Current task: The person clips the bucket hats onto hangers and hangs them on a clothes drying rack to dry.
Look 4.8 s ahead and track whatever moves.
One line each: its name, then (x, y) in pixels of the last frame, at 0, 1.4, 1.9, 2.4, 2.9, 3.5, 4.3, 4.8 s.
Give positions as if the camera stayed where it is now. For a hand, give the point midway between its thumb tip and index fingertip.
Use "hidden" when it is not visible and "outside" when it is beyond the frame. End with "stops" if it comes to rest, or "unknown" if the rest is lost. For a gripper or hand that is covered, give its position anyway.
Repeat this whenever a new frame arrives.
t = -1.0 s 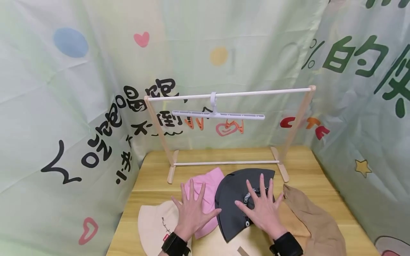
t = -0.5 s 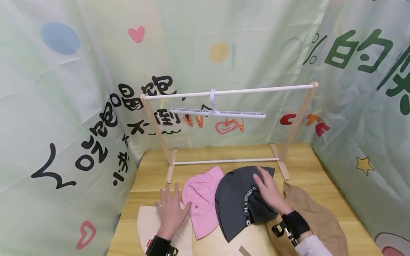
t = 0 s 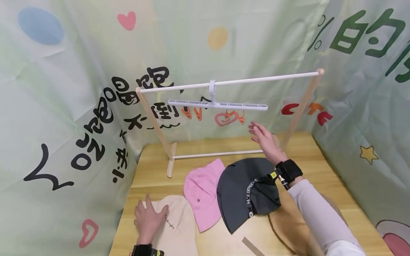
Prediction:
cream bucket hat: (172, 226) (170, 221) (171, 220) (168, 221) (167, 219) (164, 212) (180, 192) (199, 182)
left hand: (159, 202) (152, 222) (153, 222) (151, 219) (147, 211) (147, 200) (166, 177) (186, 166)
right hand: (258, 124) (239, 117) (239, 123) (237, 129) (241, 122) stops

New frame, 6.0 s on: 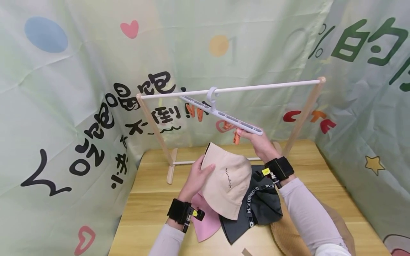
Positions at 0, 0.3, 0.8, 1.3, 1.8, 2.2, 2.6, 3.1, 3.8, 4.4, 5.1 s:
cream bucket hat: (227, 178) (230, 176) (235, 171) (239, 168) (242, 157) (248, 155) (251, 154) (247, 151) (242, 147) stops
pink bucket hat: (205, 219) (205, 219) (205, 219) (205, 219) (205, 219) (205, 219) (205, 219) (205, 219) (205, 219) (205, 219) (197, 199)
left hand: (217, 161) (221, 159) (228, 156) (233, 153) (240, 150) (247, 149) (250, 148) (249, 146) (226, 171) (215, 222) (209, 229)
right hand: (240, 128) (238, 128) (237, 131) (236, 129) (238, 128) (240, 129) (241, 130) (253, 128) (243, 160) (220, 148) (233, 129)

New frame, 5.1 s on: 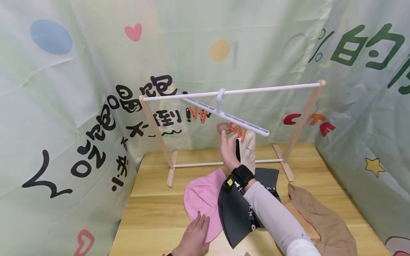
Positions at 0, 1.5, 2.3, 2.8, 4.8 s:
pink bucket hat: (203, 199) (202, 199) (198, 188) (196, 180) (210, 148)
white hanger with orange clips: (221, 114) (218, 117) (214, 117) stops
left hand: (211, 232) (196, 220) (193, 199) (193, 178) (215, 132)
right hand: (235, 131) (230, 122) (224, 126) (222, 126) (222, 131)

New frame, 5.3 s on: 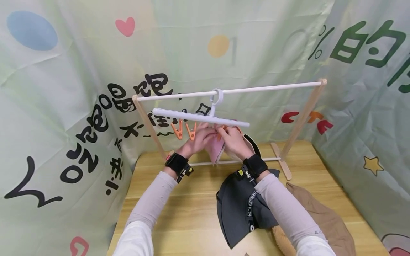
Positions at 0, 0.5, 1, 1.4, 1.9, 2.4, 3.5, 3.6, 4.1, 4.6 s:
black bucket hat with lettered band: (242, 206) (242, 206) (242, 206) (242, 206) (245, 205) (247, 204) (246, 198) (245, 197) (247, 192) (250, 189)
left hand: (221, 133) (223, 134) (221, 132) (213, 137) (195, 127) (195, 119) (197, 120) stops
right hand: (221, 130) (223, 134) (226, 145) (232, 163) (241, 208) (242, 227) (237, 219) (236, 217) (230, 203) (230, 185)

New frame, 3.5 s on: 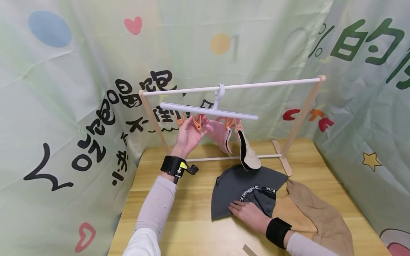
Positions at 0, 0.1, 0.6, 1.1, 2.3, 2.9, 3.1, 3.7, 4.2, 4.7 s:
black bucket hat with lettered band: (246, 192) (245, 191) (246, 186) (250, 182) (242, 187) (241, 178) (241, 177) (241, 178) (232, 184) (229, 183)
left hand: (200, 115) (200, 115) (201, 118) (201, 117) (204, 118) (205, 118) (206, 117) (206, 119) stops
right hand: (237, 212) (236, 210) (230, 197) (230, 178) (230, 160) (227, 147) (225, 146) (221, 140) (218, 140) (215, 144)

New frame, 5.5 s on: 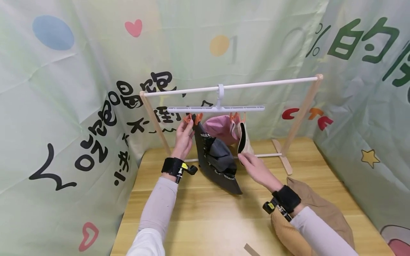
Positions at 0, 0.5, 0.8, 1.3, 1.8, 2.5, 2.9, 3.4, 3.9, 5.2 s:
brown sun hat with strap: (313, 217) (313, 217) (313, 217) (307, 223) (304, 220) (304, 220) (298, 223) (280, 228) (246, 241) (193, 188)
left hand: (195, 117) (188, 117) (186, 118) (184, 117) (186, 115) (187, 115) (193, 118) (195, 119) (196, 119) (202, 121)
right hand: (242, 155) (271, 187) (290, 191) (302, 185) (301, 191) (297, 190) (292, 182) (281, 177) (269, 167) (234, 152)

